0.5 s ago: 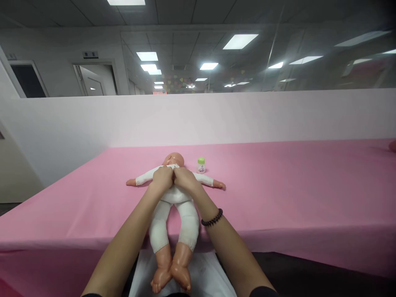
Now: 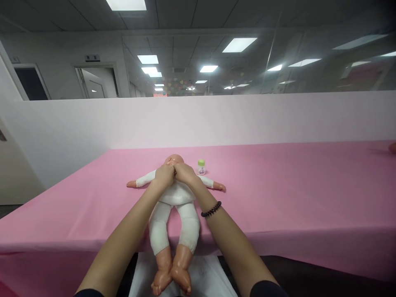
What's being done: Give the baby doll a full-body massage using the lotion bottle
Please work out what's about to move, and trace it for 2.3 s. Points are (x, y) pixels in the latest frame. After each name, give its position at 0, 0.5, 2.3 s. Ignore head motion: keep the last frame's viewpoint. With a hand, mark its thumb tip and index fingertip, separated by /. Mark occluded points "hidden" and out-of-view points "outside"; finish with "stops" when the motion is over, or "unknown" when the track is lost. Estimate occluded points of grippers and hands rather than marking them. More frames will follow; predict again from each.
left hand: (172, 173)/(173, 172) (172, 173)/(173, 173) (162, 172)/(170, 177)
right hand: (175, 174)/(171, 173) (175, 174)/(173, 175) (167, 163)/(183, 156)

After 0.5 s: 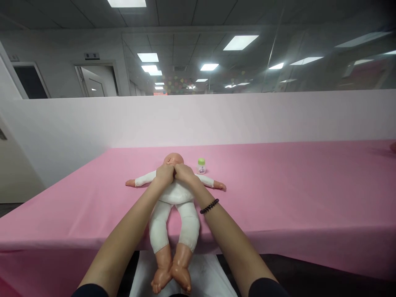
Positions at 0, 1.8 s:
left hand: (172, 172)/(173, 172) (162, 171)/(170, 176)
right hand: (175, 173)/(173, 174) (167, 162)/(183, 155)

